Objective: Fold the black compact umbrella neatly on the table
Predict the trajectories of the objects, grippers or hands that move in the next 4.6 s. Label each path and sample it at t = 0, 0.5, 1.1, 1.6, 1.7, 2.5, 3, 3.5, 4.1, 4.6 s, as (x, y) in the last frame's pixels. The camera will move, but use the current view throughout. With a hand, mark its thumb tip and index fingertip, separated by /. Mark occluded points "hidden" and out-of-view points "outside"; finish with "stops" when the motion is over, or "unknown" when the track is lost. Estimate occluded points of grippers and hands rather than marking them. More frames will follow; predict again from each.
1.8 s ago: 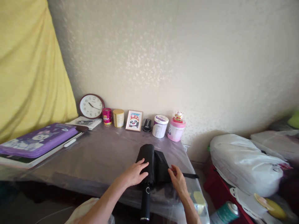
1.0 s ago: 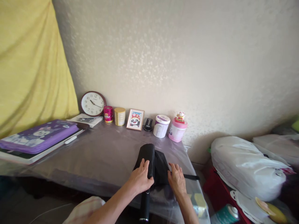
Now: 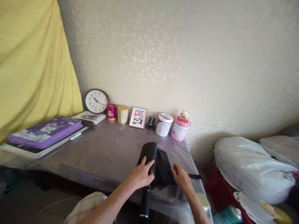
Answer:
left hand: (150, 175)/(153, 160) (151, 174)/(153, 160) (150, 174)/(153, 160) (150, 174)/(152, 159) (150, 174)/(152, 159) (137, 157)/(142, 151) (160, 165)/(162, 163) (149, 145)/(149, 141) (154, 169)/(153, 160) (149, 180)/(148, 158)
right hand: (172, 168)/(171, 165) (170, 166)/(171, 167) (169, 163)/(168, 163) (166, 157)/(164, 156) (163, 154)/(161, 153) (145, 162)/(142, 159) (137, 180)/(132, 175) (138, 181)/(134, 180) (161, 167)/(156, 168) (163, 162)/(159, 159)

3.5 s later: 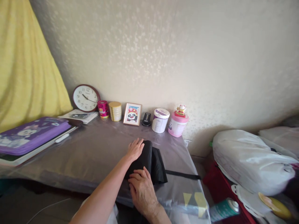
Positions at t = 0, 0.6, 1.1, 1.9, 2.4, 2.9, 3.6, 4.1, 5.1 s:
black compact umbrella: (146, 164) (145, 170) (146, 168) (146, 169) (146, 168) (145, 168) (143, 169) (141, 170) (145, 166)
left hand: (144, 144)/(144, 139) (149, 171)/(148, 160) (143, 183)/(142, 158) (143, 183)/(143, 158) (143, 182)/(143, 158) (142, 181)/(141, 157) (142, 181)/(141, 158) (138, 181)/(141, 166) (151, 154)/(154, 155)
right hand: (131, 185)/(126, 184) (155, 169)/(149, 171) (159, 161)/(155, 158) (166, 174)/(163, 170) (163, 165)/(162, 170) (159, 162)/(163, 168) (144, 153)/(146, 150) (139, 156)/(137, 153) (128, 184)/(122, 185)

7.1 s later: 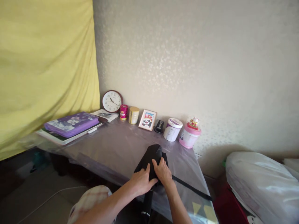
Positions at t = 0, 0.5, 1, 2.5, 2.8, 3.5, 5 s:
black compact umbrella: (151, 169) (153, 167) (160, 168) (170, 165) (172, 165) (174, 170) (172, 173)
left hand: (155, 180)/(149, 164) (153, 188)/(150, 165) (158, 186)/(155, 162) (169, 192)/(168, 198) (172, 200)/(171, 199) (171, 200)/(172, 190) (168, 199)/(165, 174)
right hand: (154, 162)/(158, 159) (151, 161)/(159, 158) (164, 159)/(166, 158) unknown

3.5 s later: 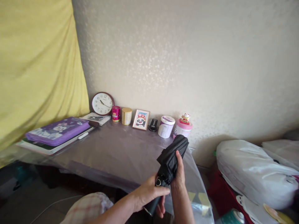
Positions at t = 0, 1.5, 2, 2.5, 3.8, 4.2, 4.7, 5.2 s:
black compact umbrella: (169, 164) (167, 168) (166, 169) (167, 169) (167, 169) (165, 170) (160, 168) (159, 168)
left hand: (167, 192)/(168, 183) (165, 192)/(161, 169) (154, 191)/(156, 168) (160, 192)/(159, 170) (157, 192)/(158, 169) (164, 190)/(153, 160) (165, 182)/(164, 165) (161, 180)/(160, 163)

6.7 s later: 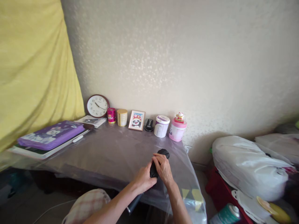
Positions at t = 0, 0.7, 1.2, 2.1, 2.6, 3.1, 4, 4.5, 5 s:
black compact umbrella: (154, 169) (152, 167) (150, 170) (147, 166) (143, 163) (147, 157) (166, 149) (167, 162) (167, 160)
left hand: (154, 178)/(154, 162) (148, 177)/(142, 160) (140, 188)/(146, 167) (138, 178)/(134, 164) (126, 176)/(132, 158) (134, 172)/(134, 163) (156, 170)/(148, 177) (158, 180)/(152, 187) (158, 177)/(156, 172)
right hand: (155, 157)/(152, 158) (174, 158)/(169, 158) (155, 168)/(150, 162) (177, 169)/(173, 167) (176, 170)/(172, 167) (177, 170)/(172, 168) (176, 164)/(174, 162) unknown

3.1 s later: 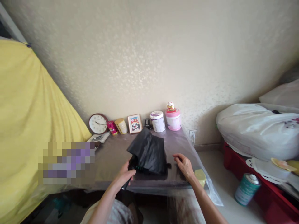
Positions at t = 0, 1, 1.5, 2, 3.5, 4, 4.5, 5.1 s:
black compact umbrella: (146, 155) (150, 143) (155, 154) (159, 152) (156, 156) (159, 156) stops
left hand: (136, 171)/(136, 163) (143, 164)/(139, 172) (149, 172)/(146, 179) (152, 169)/(152, 166) unknown
right hand: (176, 158)/(173, 157) (174, 152)/(173, 151) unknown

